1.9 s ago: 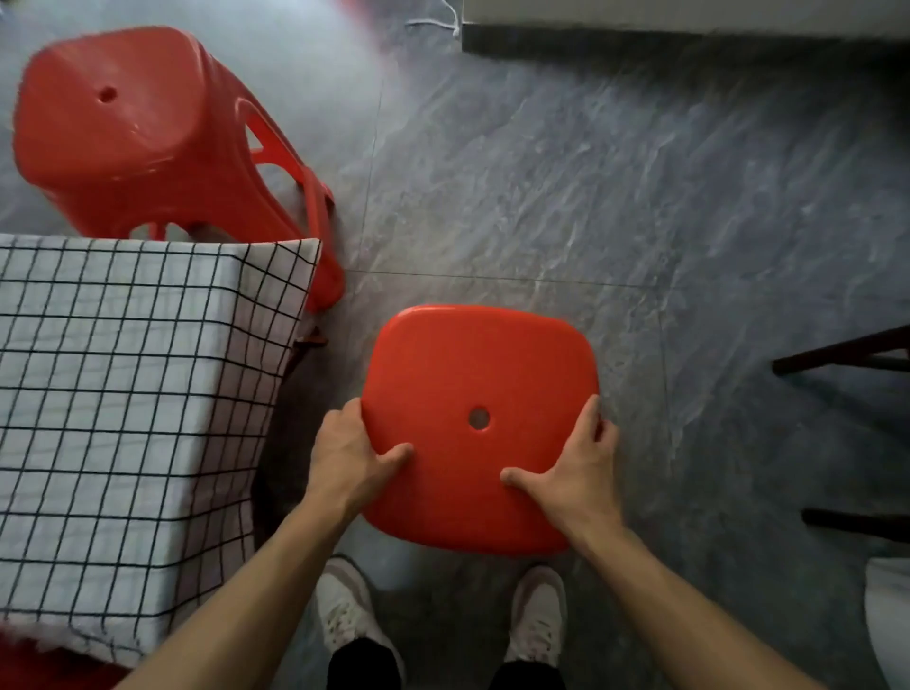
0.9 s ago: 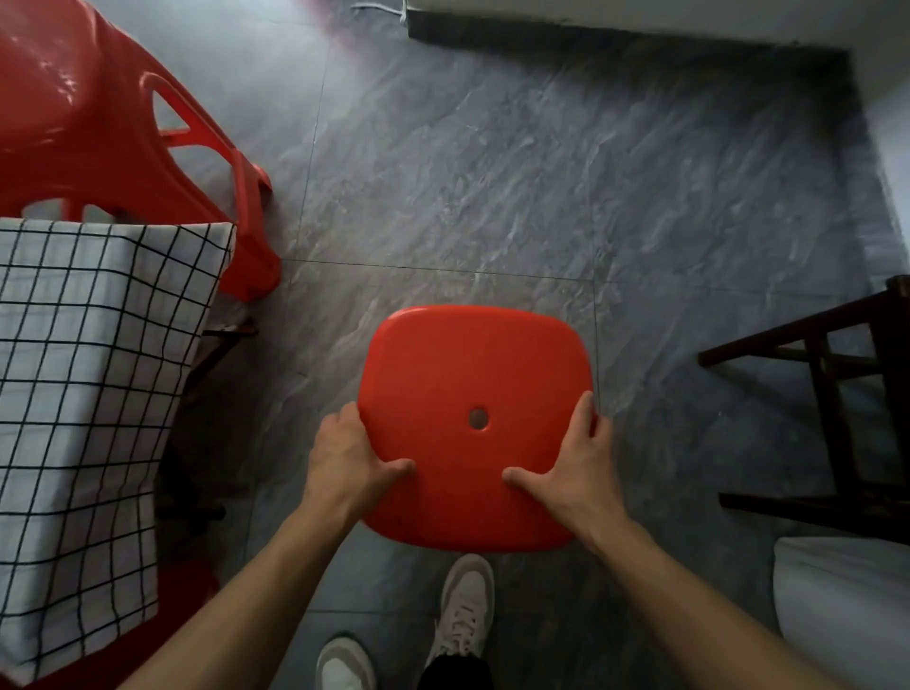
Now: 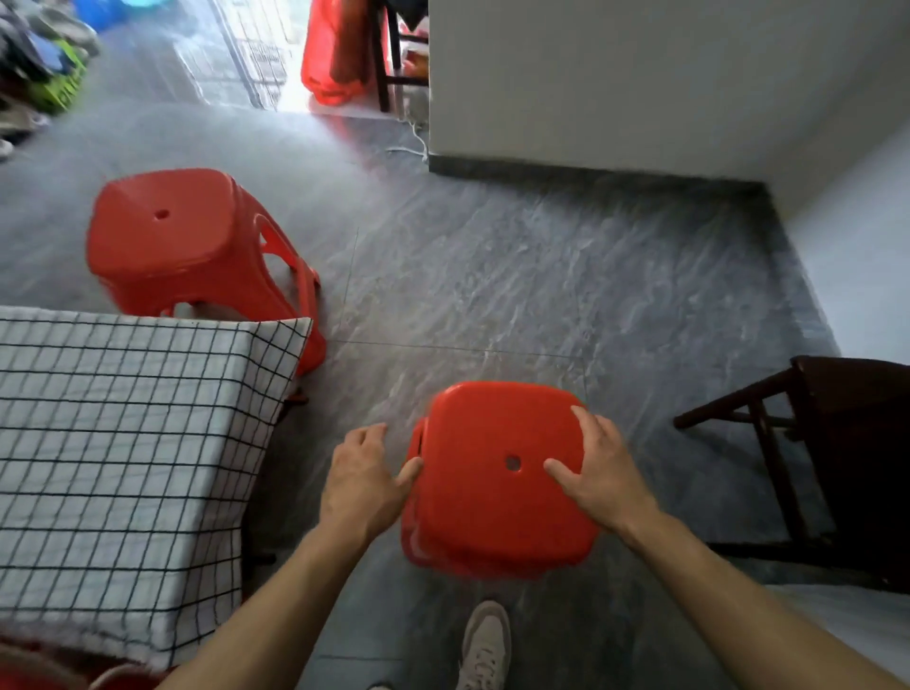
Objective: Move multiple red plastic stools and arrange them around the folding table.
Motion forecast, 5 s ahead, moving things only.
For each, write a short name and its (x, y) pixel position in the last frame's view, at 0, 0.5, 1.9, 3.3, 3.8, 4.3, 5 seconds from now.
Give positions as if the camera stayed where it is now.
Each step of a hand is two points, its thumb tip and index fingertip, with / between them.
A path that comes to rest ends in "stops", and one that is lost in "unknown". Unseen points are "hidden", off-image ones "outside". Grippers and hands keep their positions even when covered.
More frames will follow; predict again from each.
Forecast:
red plastic stool: (280, 607) (280, 607) (280, 607) (280, 607) (280, 607) outside outside
left hand: (422, 453)/(381, 419) (92, 450)/(62, 314) unknown
right hand: (541, 459)/(577, 404) (511, 458)/(617, 282) unknown

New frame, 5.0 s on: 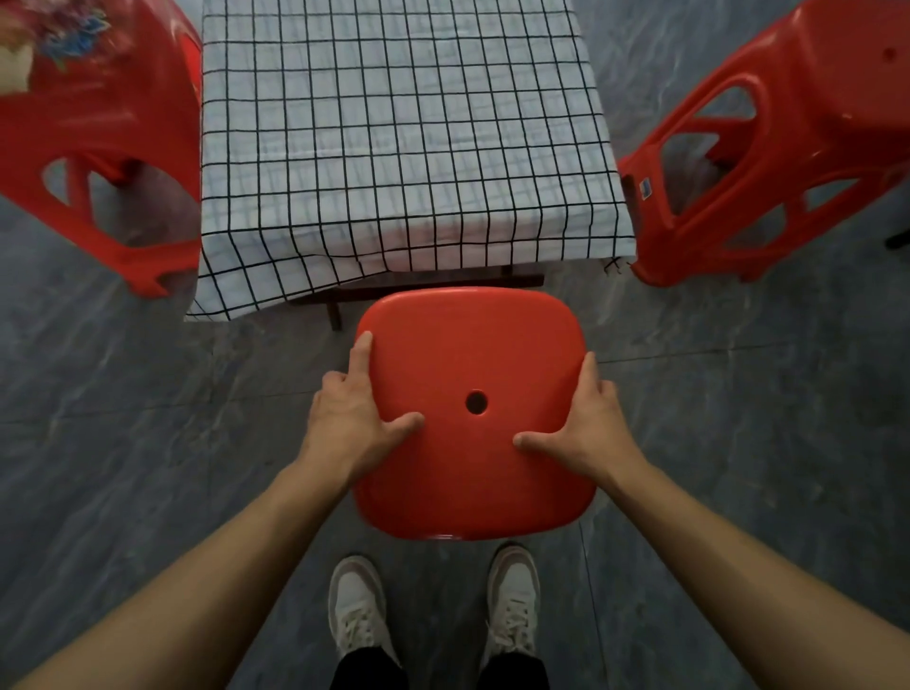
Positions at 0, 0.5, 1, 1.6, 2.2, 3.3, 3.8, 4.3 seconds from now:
red plastic stool: (476, 410) (467, 438) (481, 502) (482, 525) (490, 533) (466, 543) stops
left hand: (423, 416)/(364, 327) (426, 481)/(351, 392) (433, 590)/(360, 494) outside/(399, 594) outside/(394, 603) unknown
right hand: (510, 438)/(594, 347) (514, 484)/(586, 376) (530, 597)/(601, 477) (536, 675)/(594, 543) outside/(601, 559) unknown

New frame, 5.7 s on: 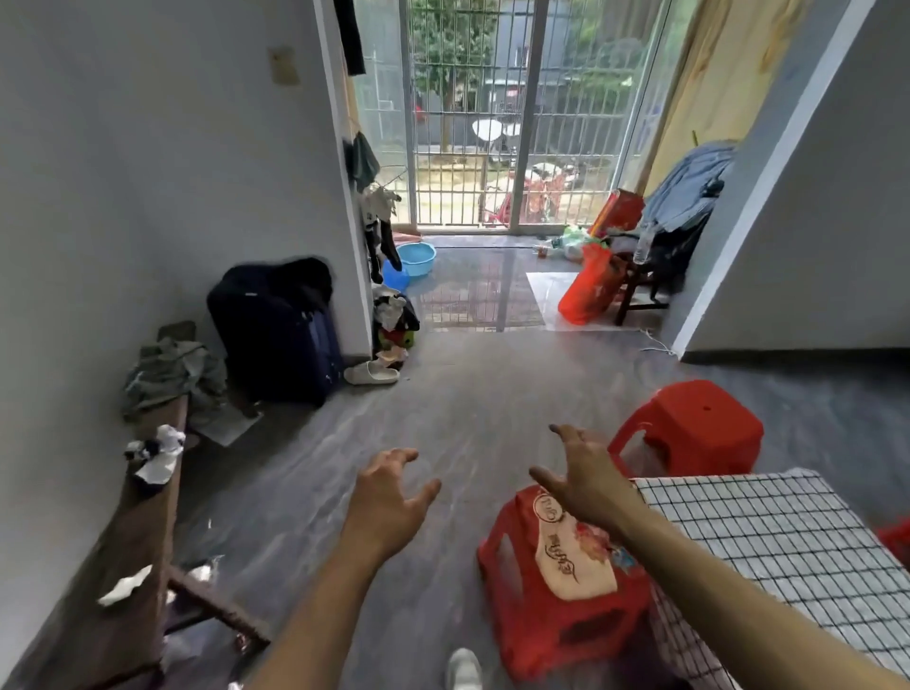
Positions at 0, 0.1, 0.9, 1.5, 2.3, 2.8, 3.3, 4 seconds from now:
red stool with floral seat: (566, 576) (566, 576) (566, 576) (566, 576) (566, 576) (566, 576) (560, 556) (566, 584)
left hand: (440, 479)/(417, 451) (427, 451)/(406, 427) (462, 265)/(458, 254) (556, 271)/(568, 267) (663, 361)/(684, 374) (644, 418)/(652, 440) (605, 502)/(636, 526) (606, 533)/(640, 558)
right hand: (530, 471)/(552, 428) (511, 438)/(533, 404) (498, 282)/(523, 274) (583, 309)/(616, 320) (653, 390)/(674, 417) (587, 438)/(586, 465) (560, 505)/(556, 545) (562, 530)/(550, 578)

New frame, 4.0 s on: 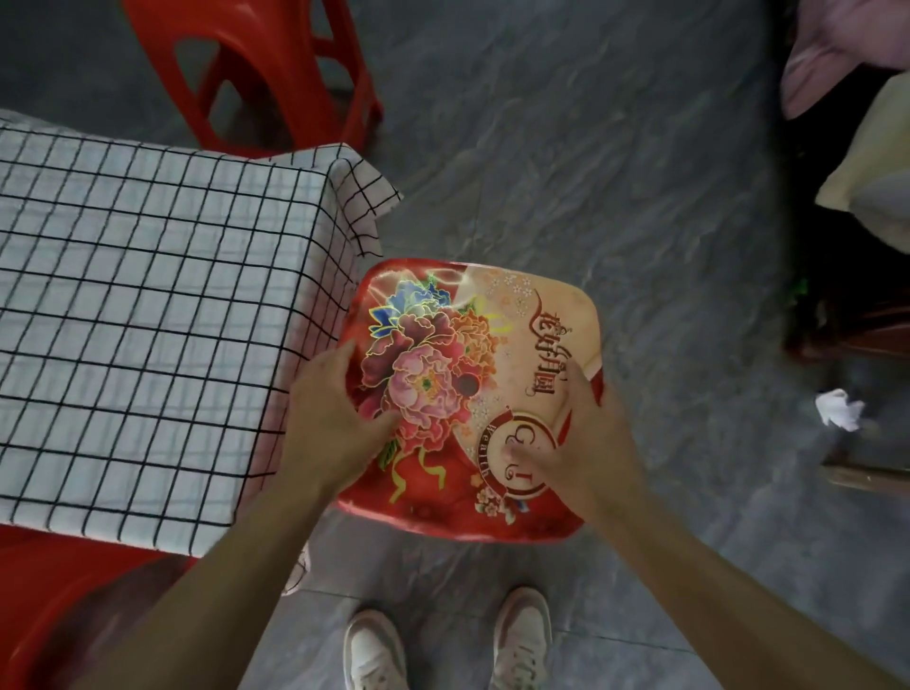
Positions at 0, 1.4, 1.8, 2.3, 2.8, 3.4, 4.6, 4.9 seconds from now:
red stool with floral seat: (472, 398) (558, 406) (585, 406) (604, 411) (582, 419) stops
left hand: (404, 413)/(361, 344) (530, 435)/(476, 364) (560, 428)/(508, 359) (580, 445)/(524, 374) (585, 382)/(519, 279) unknown
right hand: (503, 449)/(572, 354) (632, 462)/(694, 383) (662, 460)/(723, 381) (685, 465)/(742, 385) (757, 405)/(808, 309) unknown

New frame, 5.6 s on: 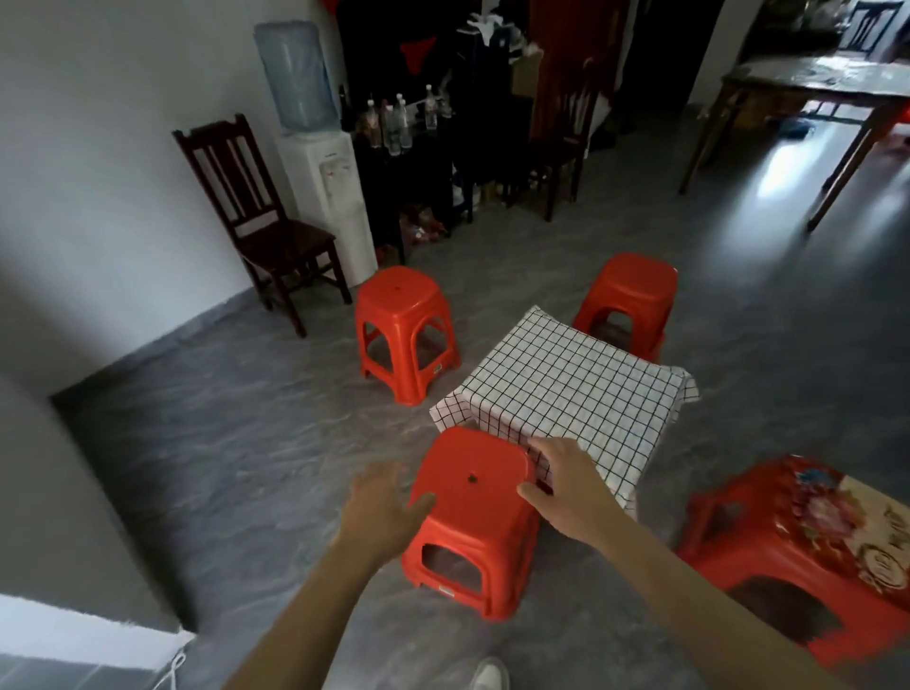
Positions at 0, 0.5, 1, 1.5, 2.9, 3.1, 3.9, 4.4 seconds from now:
red plastic stool: (473, 512) (473, 512) (473, 512) (479, 514) (497, 539) (496, 539) (467, 582) (460, 577)
left hand: (439, 492)/(416, 468) (431, 421)/(420, 413) (437, 400)/(438, 395) (451, 460)/(451, 443) (467, 490)/(468, 445) (464, 497)/(465, 446) (436, 540)/(439, 492) (425, 540)/(430, 493)
right hand: (516, 482)/(530, 436) (497, 435)/(517, 409) (484, 438)/(508, 423) (480, 487)/(507, 479) (492, 521)/(541, 496) (491, 521)/(541, 497) (469, 568)/(521, 538) (460, 569)/(513, 540)

